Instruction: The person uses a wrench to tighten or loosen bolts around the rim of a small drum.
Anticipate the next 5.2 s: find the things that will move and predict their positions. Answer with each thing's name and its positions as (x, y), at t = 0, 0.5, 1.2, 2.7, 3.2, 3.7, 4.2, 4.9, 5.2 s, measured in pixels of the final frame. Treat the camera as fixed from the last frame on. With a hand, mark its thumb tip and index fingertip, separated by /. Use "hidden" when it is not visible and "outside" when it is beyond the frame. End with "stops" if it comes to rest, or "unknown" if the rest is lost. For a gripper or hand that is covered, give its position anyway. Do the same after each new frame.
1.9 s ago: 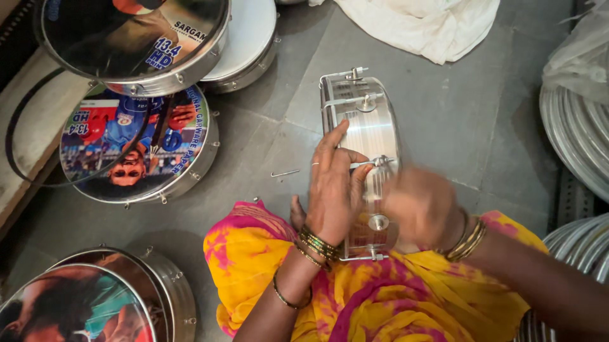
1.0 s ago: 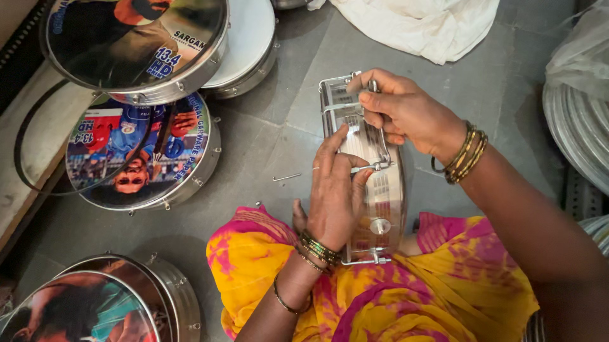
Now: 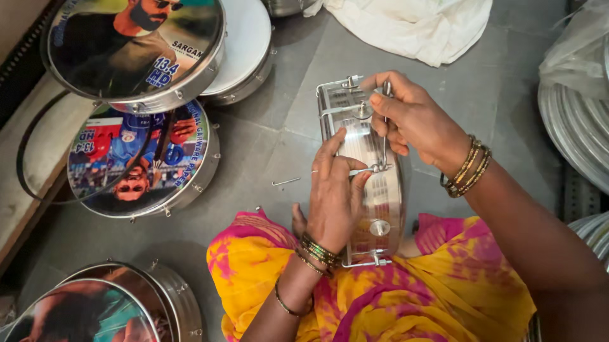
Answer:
small steel wrench: (385, 125) (384, 203) (420, 169) (404, 178) (404, 178) (401, 178) (403, 181) (446, 179) (437, 173)
hooked metal tension bolt: (365, 170) (365, 169) (360, 173) (359, 169) (353, 173) (354, 174) (358, 175) (403, 171) (362, 163)
left hand: (367, 175)/(359, 168) (365, 171)/(357, 164) (348, 178)/(343, 170) (348, 187)/(328, 162) (334, 180)/(326, 170) (327, 178)/(320, 184) (342, 182)/(325, 186) (356, 196)/(360, 174) (357, 198)/(350, 174)
right hand: (373, 96)/(362, 90) (391, 231)/(385, 226) (407, 173)/(399, 161) (384, 176)/(380, 157) (383, 180)/(379, 157) (381, 179)/(383, 164) (383, 179)/(382, 163) (423, 172)/(417, 163) (360, 173)/(364, 154)

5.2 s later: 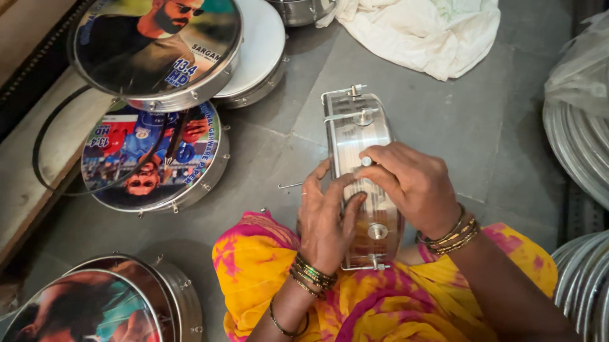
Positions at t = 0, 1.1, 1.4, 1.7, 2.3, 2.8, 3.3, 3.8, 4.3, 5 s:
small steel drum: (363, 181) (361, 178) (361, 178) (364, 179) (364, 190) (375, 178) (371, 165) (357, 169) (353, 171) (362, 171)
small steel wrench: (438, 176) (407, 153) (429, 149) (424, 97) hidden hidden (441, 151) (418, 157) (394, 156) (445, 174)
hooked metal tension bolt: (366, 161) (285, 189) (293, 196) stops
hooked metal tension bolt: (349, 115) (349, 115) (349, 115) (349, 115) (349, 136) (359, 142) (377, 179) (374, 189) (372, 190) (374, 180)
left hand: (360, 198)/(353, 173) (269, 155)/(280, 165) (277, 144)/(279, 141) (353, 117)/(341, 97) (350, 138)/(340, 126) (360, 143)/(356, 140) (373, 182)/(369, 174) (372, 194)/(367, 187) (369, 193)/(365, 185) (370, 185)/(362, 177)
right hand: (363, 172)/(368, 154) (389, 154)/(378, 134) (418, 133)/(405, 115) (435, 58)/(432, 55) (403, 191)/(398, 186) (390, 176)/(382, 183) (460, 115)/(464, 108) (421, 126)/(418, 117) (385, 149)/(382, 137) (454, 182)/(463, 163)

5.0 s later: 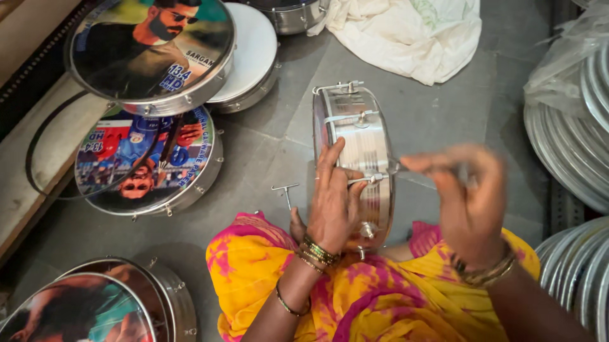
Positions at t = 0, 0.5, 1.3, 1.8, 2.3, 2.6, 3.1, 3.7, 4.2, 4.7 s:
small steel wrench: (433, 169) (384, 154) (418, 168) (381, 156) (400, 154) (413, 153) (385, 149) (405, 147) (398, 148) (416, 175)
hooked metal tension bolt: (366, 179) (362, 194) (363, 183) (362, 188) (363, 177) (370, 190) (367, 195) (383, 190) (388, 189) (379, 180)
left hand: (362, 183)/(355, 176) (360, 199)/(354, 190) (358, 187)/(351, 181) (359, 193)/(355, 182) (361, 182)/(354, 175) (364, 196)/(360, 187) (369, 200)/(363, 191) (380, 197)/(374, 186) (382, 197)/(376, 186) (377, 186)/(368, 177)
right hand: (441, 176)/(449, 159) (377, 142)/(364, 122) (428, 169)/(426, 154) (374, 143)/(366, 123) (405, 221)/(405, 205) (410, 148)/(415, 118) (378, 145)/(381, 113) (399, 132)/(396, 114) (392, 129)/(382, 117) (413, 181)/(416, 168)

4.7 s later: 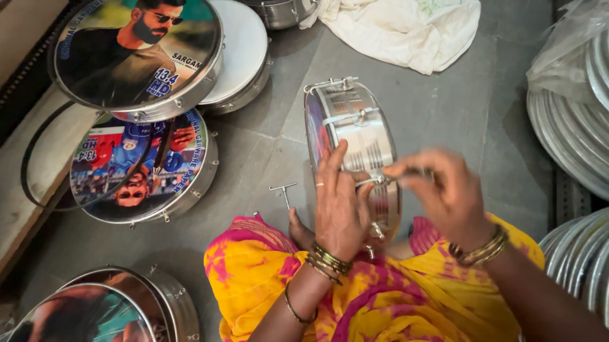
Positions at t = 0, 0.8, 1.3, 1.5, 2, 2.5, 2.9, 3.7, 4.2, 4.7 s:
small steel wrench: (409, 174) (378, 145) (385, 216) (459, 196) (386, 182) (384, 188) (388, 186) (384, 184) (384, 195) (385, 207)
hooked metal tension bolt: (371, 181) (359, 185) (359, 176) (363, 175) (360, 178) (358, 179) (360, 178) (359, 178) stops
left hand: (370, 186)/(361, 177) (355, 189)/(350, 180) (358, 177)/(350, 170) (359, 180)/(353, 172) (360, 184)/(353, 175) (359, 185)/(353, 175) (359, 183)/(352, 173) stops
right hand: (407, 180)/(409, 166) (374, 134)/(365, 111) (376, 211)/(380, 204) (438, 194)/(435, 187) (389, 193)/(372, 167) (389, 194)/(377, 168) (385, 191)/(376, 165) (389, 192)/(377, 165) (393, 226)/(373, 189) (392, 214)/(377, 169)

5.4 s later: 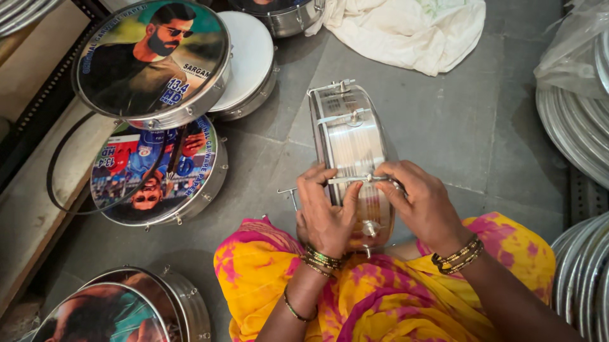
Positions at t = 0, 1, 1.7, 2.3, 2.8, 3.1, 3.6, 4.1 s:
small steel drum: (352, 169) (351, 169) (352, 170) (348, 169) (351, 168) (347, 166) (352, 161) (344, 180)
small steel wrench: (394, 183) (391, 175) (391, 178) (437, 191) (380, 224) (390, 164) (412, 147) (432, 131)
hooked metal tension bolt: (355, 179) (357, 178) (358, 174) (388, 170) (376, 186) (384, 154) (299, 191) (274, 212)
left hand: (359, 184)/(330, 172) (355, 190)/(326, 185) (347, 186)/(327, 179) (339, 182)/(327, 173) (355, 188)/(342, 177) (363, 189)/(346, 177) (378, 216)/(362, 196) (355, 208)/(332, 186)
right hand: (379, 185)/(380, 171) (377, 181)/(381, 167) (385, 178)/(379, 161) (418, 183)/(411, 172) (354, 220)/(358, 207) (358, 162)/(362, 154) (268, 201)/(276, 191) (398, 132)/(391, 125)

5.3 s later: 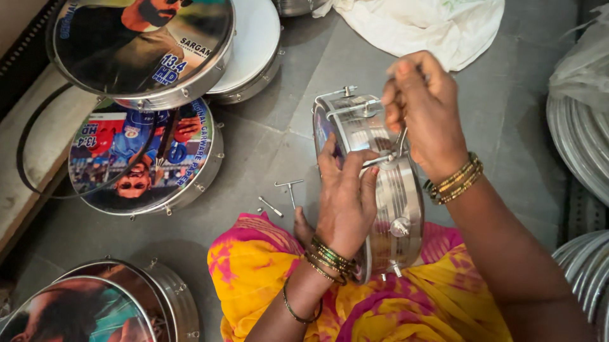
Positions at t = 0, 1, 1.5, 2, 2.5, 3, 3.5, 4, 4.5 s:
small steel drum: (371, 185) (376, 188) (376, 190) (375, 191) (377, 189) (373, 189) (380, 195) (376, 187) (377, 194)
small steel wrench: (403, 133) (460, 161) (412, 129) (408, 195) (411, 133) (414, 186) (434, 141) (407, 164) (453, 154)
hooked metal tension bolt: (379, 161) (382, 160) (386, 168) (385, 166) (389, 170) (386, 165) (389, 170) (383, 165) (386, 169)
right hand: (402, 61)/(393, 78) (476, 156)/(479, 144) (400, 94)/(397, 97) (402, 236)/(404, 235) (400, 101)/(389, 93) (398, 222)/(402, 214) (448, 114)/(437, 99) (421, 152)/(421, 145) (469, 144)/(467, 132)

